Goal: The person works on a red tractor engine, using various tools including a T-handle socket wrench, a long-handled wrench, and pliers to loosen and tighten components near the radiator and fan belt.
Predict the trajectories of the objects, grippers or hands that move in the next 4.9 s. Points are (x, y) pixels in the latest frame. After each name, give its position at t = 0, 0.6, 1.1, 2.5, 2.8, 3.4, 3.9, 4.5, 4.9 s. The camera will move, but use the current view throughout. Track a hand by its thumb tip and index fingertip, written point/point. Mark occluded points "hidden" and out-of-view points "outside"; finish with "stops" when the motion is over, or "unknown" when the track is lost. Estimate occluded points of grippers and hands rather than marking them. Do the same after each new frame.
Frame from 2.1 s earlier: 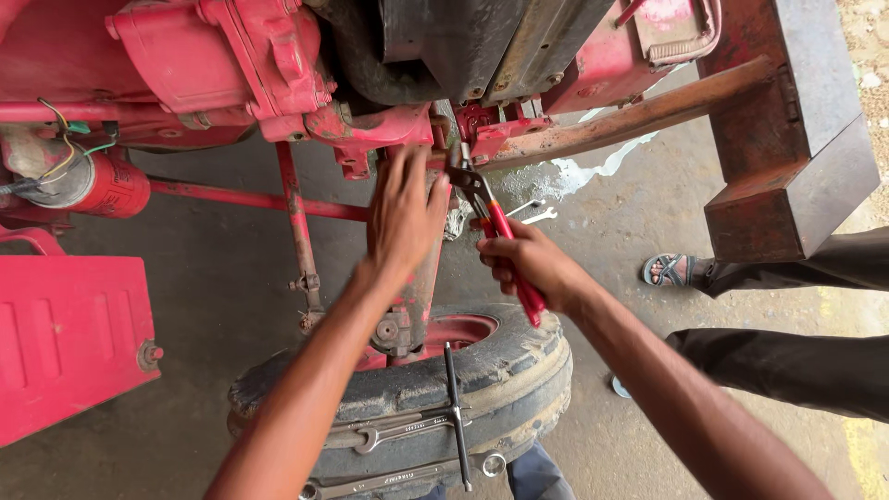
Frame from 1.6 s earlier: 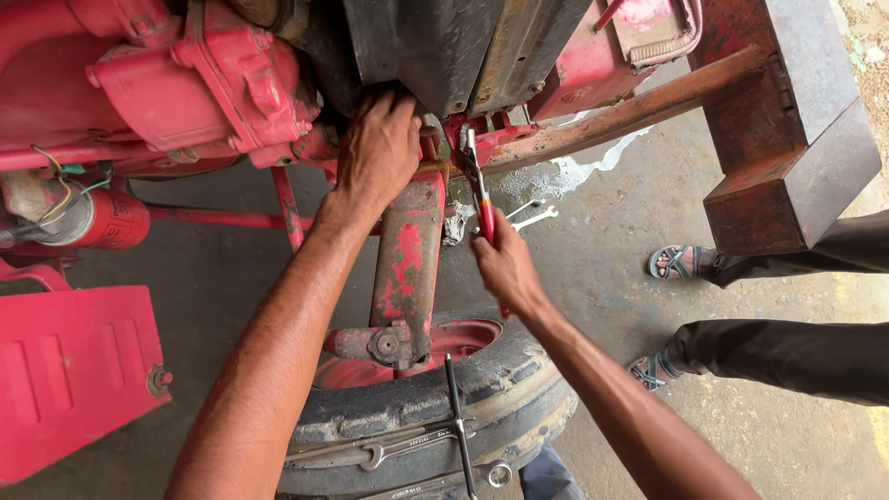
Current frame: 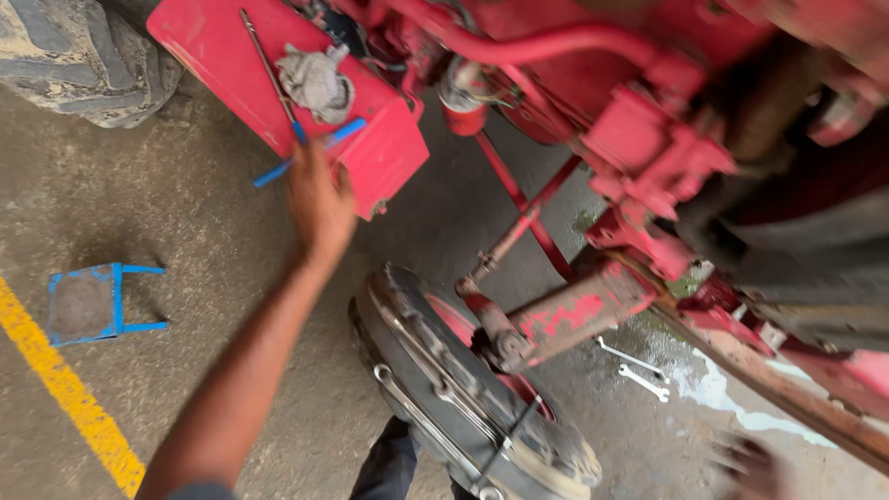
blue T-handle socket wrench: (282, 97) (245, 64) (418, 185) (740, 382) (734, 377) (749, 389) (714, 409) (685, 360) (773, 422)
left hand: (341, 164)/(328, 152) (293, 123)/(280, 131) (403, 294)/(406, 280) (711, 358)/(681, 360) (706, 357)/(686, 362) (729, 364)/(711, 377) (690, 385)/(676, 398) (689, 355)/(666, 365) (765, 387)/(755, 408)
right hand: (721, 468)/(714, 456) (370, 212)/(369, 214) (372, 303)/(419, 272) (648, 394)/(743, 395) (636, 400)/(708, 392) (680, 428)/(735, 401) (630, 461)/(676, 438) (608, 353)/(673, 373) (739, 472)/(756, 437)

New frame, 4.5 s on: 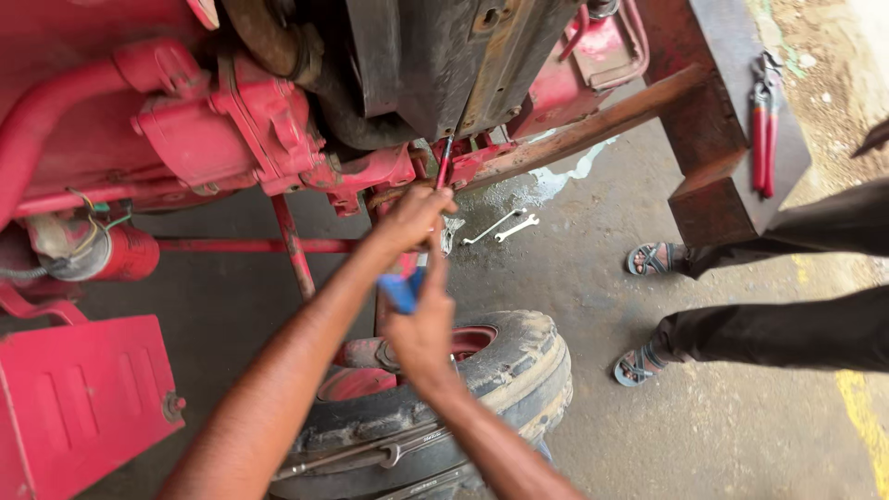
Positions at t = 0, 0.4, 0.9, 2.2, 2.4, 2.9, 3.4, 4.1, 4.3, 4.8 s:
blue T-handle socket wrench: (435, 215) (515, 184) (509, 210) (513, 198) (548, 250) (610, 446) outside (388, 379) (368, 260) (373, 212)
black rubber radiator hose: (354, 131) (354, 131) (347, 112) (336, 149) (326, 126) stops
left hand: (451, 191)/(455, 212) (503, 154)/(519, 171) (410, 144)/(396, 118) (427, 200)/(409, 155) (421, 178)/(395, 135) (452, 285)/(444, 267) outside (400, 440)/(437, 377) (373, 282)/(403, 252) (393, 243)/(410, 241)
right hand: (391, 281)/(444, 230) (543, 237)/(527, 200) (527, 260)/(525, 231) (532, 234)/(526, 199) (576, 306)/(567, 270) outside/(626, 474) outside (443, 496)/(431, 444) (389, 341)/(376, 319) (411, 290)/(378, 284)

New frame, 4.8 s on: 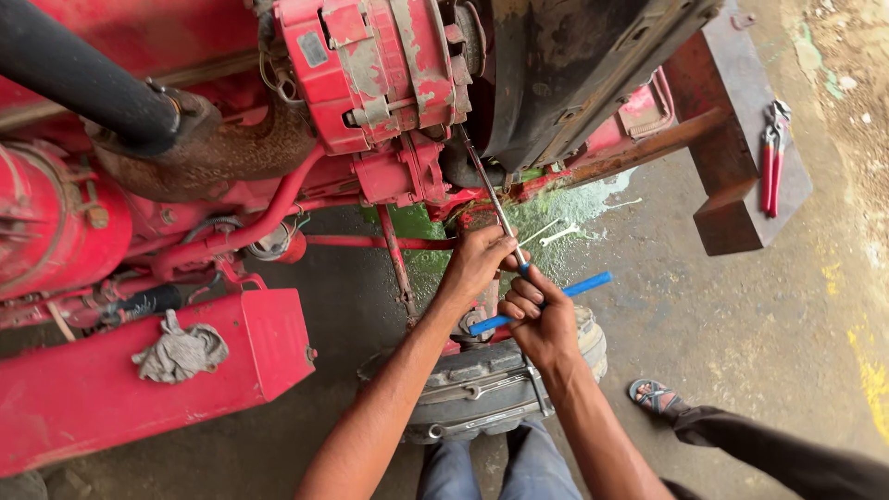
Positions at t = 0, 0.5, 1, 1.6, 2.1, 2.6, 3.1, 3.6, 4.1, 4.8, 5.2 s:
blue T-handle socket wrench: (504, 222) (502, 215) (497, 225) (494, 234) (497, 227) (497, 227) (509, 217) (539, 227) (520, 225) (507, 213) (491, 237)
left hand: (512, 240)/(518, 240) (518, 256)/(511, 243) (507, 252)/(506, 256) (504, 262)/(501, 263) (522, 304)/(491, 259) (514, 298)/(500, 275) (600, 295)/(599, 280) (565, 297)/(577, 299) (516, 287)/(532, 290) (520, 234)/(531, 249) (504, 238)/(514, 251)
right hand: (534, 265)/(516, 261) (535, 264)/(516, 255) (533, 280)/(514, 271) (520, 294)/(505, 279) (540, 290)/(520, 281) (525, 296)/(514, 273) (532, 328)/(527, 228) (581, 314)/(569, 299) (535, 292)/(539, 278) (494, 306)/(516, 292) (576, 279)/(563, 271)

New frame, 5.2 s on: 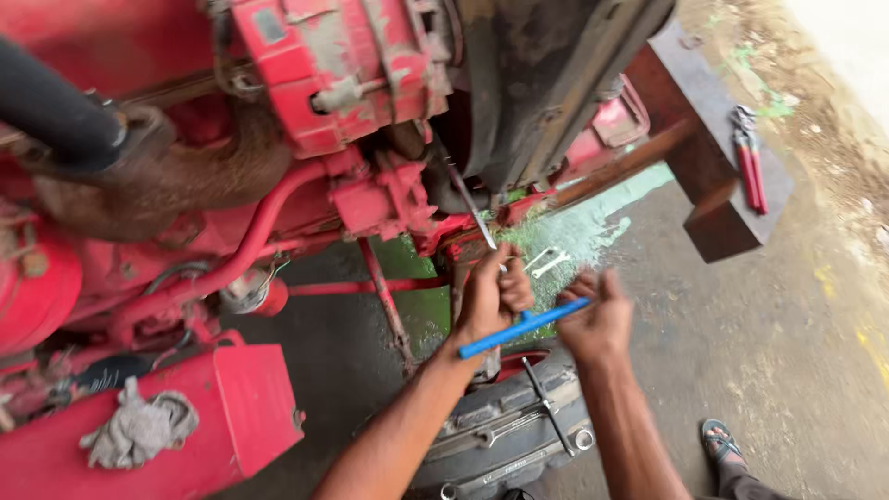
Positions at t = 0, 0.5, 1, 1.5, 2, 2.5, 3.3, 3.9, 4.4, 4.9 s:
blue T-handle socket wrench: (489, 240) (512, 238) (501, 239) (515, 240) (512, 230) (523, 231) (504, 234) (511, 239) (501, 240) (502, 240)
left hand: (503, 240)/(515, 253) (529, 240)/(546, 252) (518, 242)/(530, 253) (524, 231)/(550, 244) (534, 224)/(548, 238) (551, 219)/(572, 230) (517, 207)/(516, 237) (517, 228)/(532, 235) (524, 234)/(536, 245) (524, 234)/(538, 248)
right hand: (585, 276)/(569, 270) (584, 345)/(574, 347) (584, 298)/(592, 260) (595, 338)/(564, 345) (562, 304)/(565, 280) (496, 363)/(487, 364) (601, 331)/(586, 317) (557, 319)/(561, 304) (527, 349)/(517, 325) (531, 328)/(527, 311)

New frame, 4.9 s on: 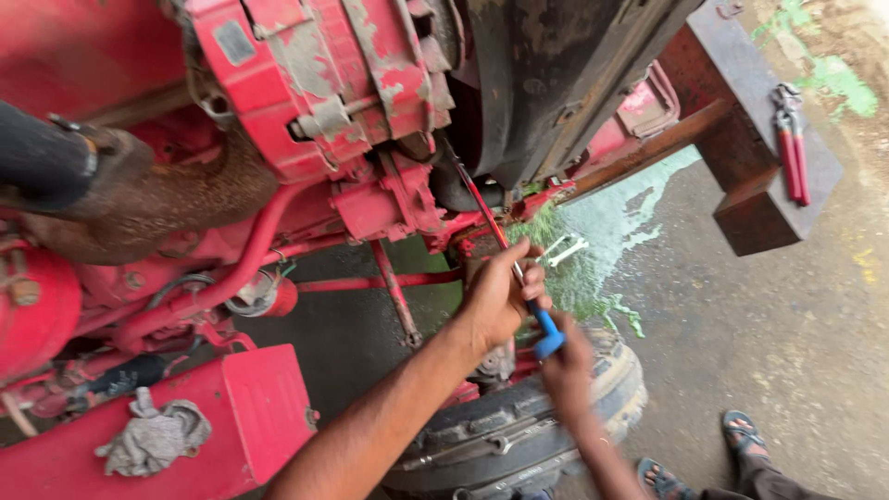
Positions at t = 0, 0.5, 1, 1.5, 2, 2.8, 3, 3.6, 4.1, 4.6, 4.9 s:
blue T-handle socket wrench: (504, 244) (508, 239) (520, 231) (523, 231) (515, 229) (521, 229) (510, 231) (499, 245) (501, 243) (506, 238) (514, 237)
left hand: (526, 238)/(541, 252) (540, 222)/(565, 237) (546, 210)/(565, 231) (547, 212)/(564, 232) (545, 209)/(557, 227) (548, 212)/(561, 232) (539, 220)/(548, 236) (534, 230)/(544, 248) (541, 233)/(556, 245) (536, 225)/(550, 239) (552, 228)/(565, 234)
right hand: (538, 334)/(533, 316) (528, 371)/(513, 365) (590, 336)/(535, 317) (579, 381)/(562, 367) (578, 317)/(569, 292) (589, 351)/(538, 349) (598, 316)/(570, 321) (507, 385)/(491, 371) (554, 345)/(541, 330) (567, 326)/(561, 310) (532, 383)/(521, 349)

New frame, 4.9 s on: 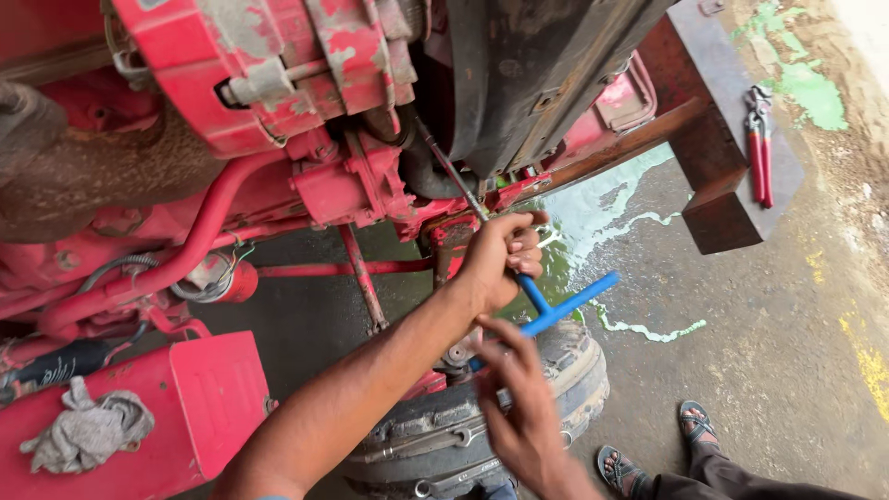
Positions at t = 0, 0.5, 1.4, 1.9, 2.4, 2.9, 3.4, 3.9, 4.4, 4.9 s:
blue T-handle socket wrench: (488, 222) (497, 223) (494, 233) (460, 231) (455, 232) (481, 231) (473, 235) (477, 231) (482, 254) (358, 382)
left hand: (527, 213)/(541, 220) (520, 207)/(532, 220) (506, 216)/(522, 225) (474, 218)/(495, 229) (464, 220)/(479, 229) (485, 221)/(502, 226) (480, 226)/(501, 232) (488, 213)/(501, 222) (491, 247)/(509, 256) (354, 386)/(383, 375)
right hand: (503, 373)/(493, 339) (586, 316)/(519, 316) (532, 322)/(535, 303) (493, 334)/(483, 324) (506, 362)/(496, 333) (528, 347)/(522, 311) (500, 326)/(509, 287) (538, 318)/(483, 319) (510, 344)/(510, 316) (450, 437)/(436, 409)

